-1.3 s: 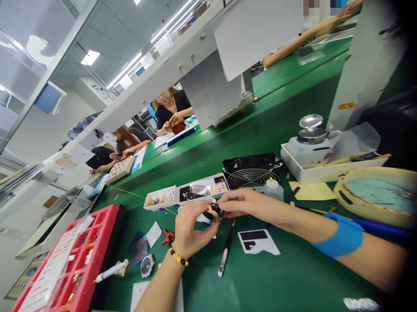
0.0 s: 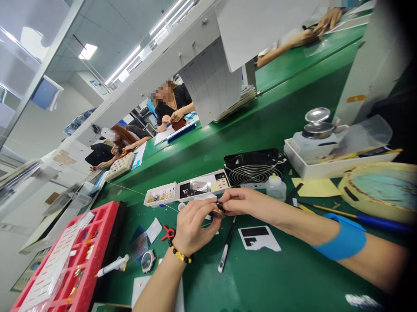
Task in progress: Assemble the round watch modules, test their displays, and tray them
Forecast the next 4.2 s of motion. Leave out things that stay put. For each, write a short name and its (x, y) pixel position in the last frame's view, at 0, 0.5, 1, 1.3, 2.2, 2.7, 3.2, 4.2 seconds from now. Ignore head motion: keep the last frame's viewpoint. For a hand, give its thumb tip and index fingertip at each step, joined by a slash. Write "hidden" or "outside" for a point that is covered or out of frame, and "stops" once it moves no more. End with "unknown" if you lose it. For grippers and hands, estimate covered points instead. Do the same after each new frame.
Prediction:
round gold watch module: (219, 209) (196, 195) (195, 193) (205, 204) (211, 210) (211, 209) (210, 208) (191, 193)
black tweezers: (227, 245) (227, 246) (216, 218) (234, 173) (234, 178) (242, 188) (241, 182) hidden
left hand: (215, 214)/(220, 207) (203, 202)/(192, 190) (201, 202)/(190, 189) (212, 213)/(201, 194) (216, 219)/(207, 199) (215, 217)/(207, 198) (214, 217)/(205, 198) (198, 200)/(186, 188)
right hand: (217, 207)/(219, 207) (229, 238)/(226, 234) (223, 214)/(223, 216) (227, 181)/(229, 180) (226, 185)/(230, 187) (227, 192)/(226, 196) (229, 189)/(225, 191) (231, 226)/(223, 228)

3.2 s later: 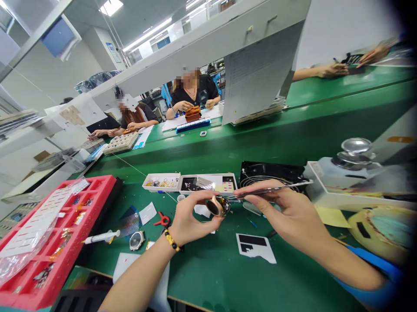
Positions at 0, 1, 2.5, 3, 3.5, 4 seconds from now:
round gold watch module: (217, 206) (198, 186) (199, 185) (198, 186) (204, 188) (213, 201)
black tweezers: (269, 190) hidden (224, 247) stops
left hand: (218, 216)/(216, 195) (203, 195)/(194, 180) (208, 193)/(198, 178) (207, 193)/(198, 178) (211, 198)/(203, 182) (216, 210)/(211, 191)
right hand: (246, 193)/(240, 194) (236, 229)/(227, 229) unknown

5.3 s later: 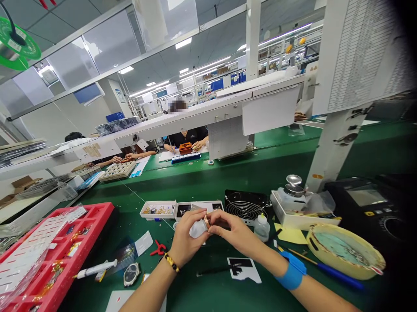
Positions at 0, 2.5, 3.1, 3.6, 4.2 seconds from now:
round gold watch module: (207, 223) (202, 222) (208, 224) (209, 226) (212, 233)
left hand: (210, 231)/(207, 214) (204, 229)/(199, 223) (202, 226)/(205, 226) (205, 227)/(206, 226) (208, 233)/(212, 234)
right hand: (208, 227)/(212, 227) (203, 226)/(202, 220) (213, 224)/(208, 223) (210, 229)/(207, 223) (215, 232)/(210, 232)

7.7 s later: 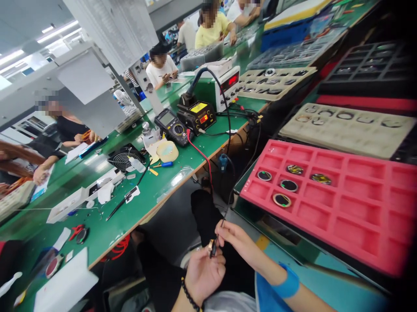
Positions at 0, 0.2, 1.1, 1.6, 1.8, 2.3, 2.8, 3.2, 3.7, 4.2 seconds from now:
round gold watch module: (213, 248) (212, 250) (194, 245) (198, 236) (203, 236) (207, 233) (198, 228) (197, 228) (201, 231) (202, 232)
thin black power test cable: (226, 211) (223, 216) (213, 223) (221, 218) (223, 220) (226, 222) (222, 226) stops
left hand: (211, 247)/(216, 244) (210, 249)/(213, 245) (192, 246)/(191, 237) (196, 237)/(194, 229) (200, 236)/(197, 229) (204, 235)/(200, 228) (197, 229)/(196, 223) (195, 228)/(196, 221) (199, 230)/(199, 224) (201, 232)/(200, 226)
right hand: (218, 227)/(217, 235) (215, 231)/(216, 237) (210, 234)/(214, 241) (215, 229)/(218, 239) (223, 226)/(219, 230) (226, 230)/(217, 236) (214, 247)/(219, 252) (215, 246)/(218, 252) (214, 245)/(218, 251) (220, 238)/(211, 237)

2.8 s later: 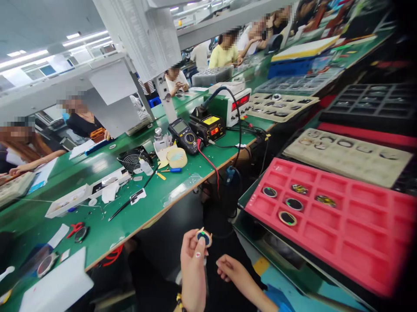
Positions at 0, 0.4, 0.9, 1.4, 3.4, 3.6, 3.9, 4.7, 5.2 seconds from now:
round gold watch module: (203, 238) (202, 238) (206, 241) (206, 243) (187, 244) (159, 221) (118, 179) (119, 183) (115, 182)
left hand: (203, 238)/(200, 232) (201, 238)/(200, 231) (205, 240)/(203, 234) (206, 243)/(204, 236) (192, 252)/(183, 214) (159, 228)/(154, 199) (116, 181)/(112, 170) (124, 187)/(120, 177) (124, 184)/(117, 177)
right hand: (214, 262)/(218, 268) (215, 261)/(217, 268) (214, 260)/(217, 267) (223, 252)/(212, 250) unknown

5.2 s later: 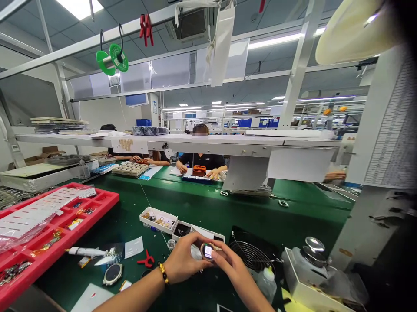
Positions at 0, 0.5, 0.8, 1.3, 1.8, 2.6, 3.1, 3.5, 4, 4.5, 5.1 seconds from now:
right hand: (212, 249)/(204, 242) (215, 245)/(204, 251) (211, 248)/(202, 246) (213, 246)/(203, 247) (211, 246)/(203, 248) (210, 246)/(204, 250) (210, 247)/(203, 250) (210, 246)/(203, 249) (213, 245)/(203, 248) (211, 249)/(201, 243) (206, 250)/(201, 239)

